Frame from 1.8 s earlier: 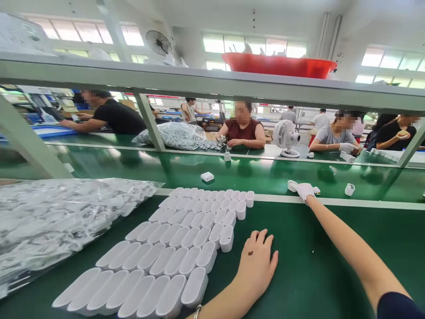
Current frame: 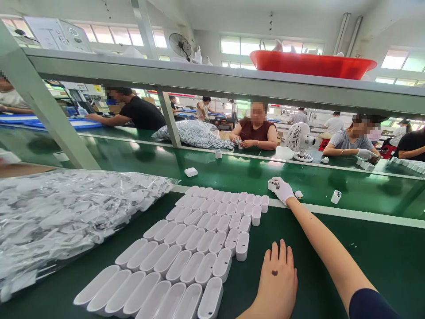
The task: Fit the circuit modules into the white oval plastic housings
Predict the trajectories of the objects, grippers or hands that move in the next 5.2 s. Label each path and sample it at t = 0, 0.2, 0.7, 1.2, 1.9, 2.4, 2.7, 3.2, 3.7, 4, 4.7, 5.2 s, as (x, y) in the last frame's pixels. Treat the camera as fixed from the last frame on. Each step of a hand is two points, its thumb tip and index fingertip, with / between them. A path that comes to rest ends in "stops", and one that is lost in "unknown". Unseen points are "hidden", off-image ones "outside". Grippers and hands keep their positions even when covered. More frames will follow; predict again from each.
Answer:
white oval plastic housing: (273, 185) (269, 183) (255, 182) stops
white oval plastic housing: hidden hidden hidden hidden (289, 254) (287, 253) (286, 249) (290, 250) (291, 251) (294, 255) (298, 257) (299, 258)
circuit module with white disc: (298, 194) (298, 194) (298, 194) (298, 194) (298, 194) (293, 221) (310, 227) (316, 239) (318, 238) (310, 262) stops
left hand: (295, 267)/(291, 247) (296, 268)/(291, 247) (298, 270)/(291, 247) (297, 269)/(291, 247) (291, 255)/(283, 228) (290, 255)/(282, 225) (295, 255)/(280, 225) (296, 261)/(292, 237) (295, 261)/(297, 236) (294, 264)/(305, 241) (291, 268)/(308, 242) (292, 267)/(309, 241)
right hand: (273, 186)/(274, 182) (269, 185)/(270, 183) (272, 185)/(277, 181) (278, 210)/(278, 194) (285, 225)/(287, 241) (292, 228)/(289, 210) (316, 240)/(313, 211) (319, 240)/(312, 225) (321, 250)/(320, 232) (315, 272)/(313, 271) (313, 271)/(307, 269) (313, 269)/(310, 273)

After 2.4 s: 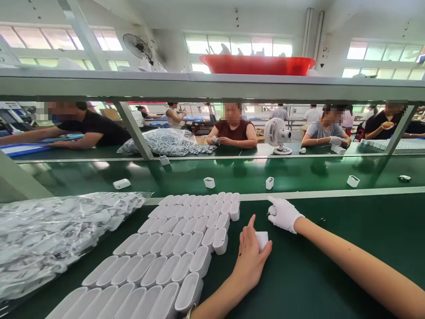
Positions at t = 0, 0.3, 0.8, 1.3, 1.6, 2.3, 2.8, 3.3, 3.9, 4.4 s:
circuit module with white disc: (272, 211) (286, 214) (290, 222) (288, 220) (278, 242) stops
left hand: (265, 241)/(257, 217) (269, 240)/(256, 217) (270, 245)/(268, 225) (269, 245)/(270, 224) (268, 248)/(276, 226) (266, 252)/(278, 226) (266, 251)/(278, 225) (272, 244)/(274, 224) (269, 246)/(275, 225) (269, 246)/(277, 226)
right hand: (270, 217)/(266, 202) (291, 223)/(287, 199) (291, 222)/(286, 211) (290, 230)/(288, 215) (282, 249)/(279, 249) (281, 249)/(275, 248) (279, 247)/(276, 251) (285, 245)/(280, 221) (287, 248)/(282, 233) (284, 249)/(277, 236)

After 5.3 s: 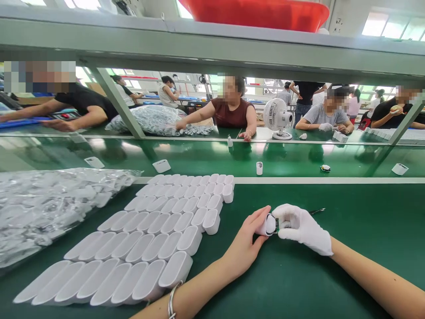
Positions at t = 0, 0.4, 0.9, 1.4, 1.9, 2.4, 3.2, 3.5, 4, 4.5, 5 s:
white oval plastic housing: (266, 225) (268, 227) (271, 220) (272, 218) (272, 220) (271, 219) (270, 223) (269, 220) (269, 219) (269, 224) (256, 219)
circuit module with white disc: (272, 225) (275, 236) (272, 226) (273, 224) (273, 224) (272, 223) (270, 225) (269, 223) (269, 220) (269, 224) (257, 219)
left hand: (263, 234)/(272, 209) (265, 242)/(281, 218) (275, 238)/(265, 206) (275, 234)/(267, 206) (276, 233)/(271, 208) (275, 231)/(268, 207) (274, 230)/(276, 220) (274, 228)/(274, 214) (271, 222)/(274, 217) (272, 227)/(276, 225) (257, 218)/(256, 217)
right hand: (278, 232)/(275, 218) (280, 249)/(264, 216) (273, 236)/(268, 207) (274, 238)/(269, 203) (272, 237)/(266, 215) (272, 238)/(273, 201) (268, 228)/(266, 216) (270, 227)/(268, 211) (271, 221)/(265, 214) (270, 222)/(265, 221) (231, 165)/(233, 162)

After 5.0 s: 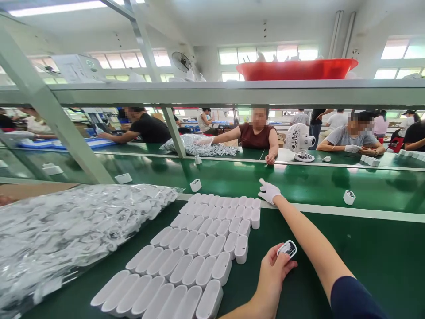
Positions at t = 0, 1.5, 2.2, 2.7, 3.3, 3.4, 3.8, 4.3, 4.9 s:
white oval plastic housing: (287, 251) (306, 261) (310, 263) (309, 263) (313, 272) stops
circuit module with white disc: (288, 251) (308, 261) (310, 263) (310, 263) (314, 272) stops
left hand: (288, 250)/(286, 248) (311, 266)/(309, 260) (316, 270)/(312, 262) (314, 271)/(311, 261) (320, 283)/(317, 266) stops
right hand: (259, 188)/(261, 184) (342, 257)/(333, 245) (338, 253)/(330, 249) (338, 253)/(331, 251) (330, 256)/(323, 261) (332, 252)/(327, 259) stops

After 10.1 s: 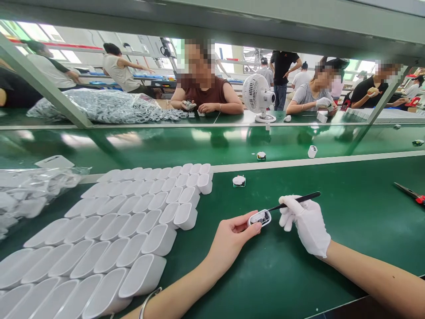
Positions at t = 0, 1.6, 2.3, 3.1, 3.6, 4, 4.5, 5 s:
white oval plastic housing: (260, 219) (255, 151) (218, 150) stops
circuit module with white disc: (261, 156) (261, 156) (261, 156) (246, 191) (266, 220) (263, 219) (260, 227) (261, 227)
white oval plastic housing: hidden hidden (217, 205) (245, 216) (252, 223) (250, 227) (253, 227) (254, 227)
black tweezers: (295, 201) hidden hidden hidden (295, 191) stops
left hand: (263, 223)/(262, 212) (215, 204)/(216, 193) (225, 211)/(223, 188) (248, 226)/(249, 211) (258, 232)/(260, 215) (258, 232)/(257, 199) (248, 228)/(261, 211) (248, 230)/(263, 211)
right hand: (280, 197)/(279, 204) (258, 146)/(259, 142) (221, 166)/(230, 163) (244, 199)/(241, 193) (273, 235)/(271, 212) (268, 234)/(268, 209) (271, 238)/(264, 218) (272, 236)/(264, 218)

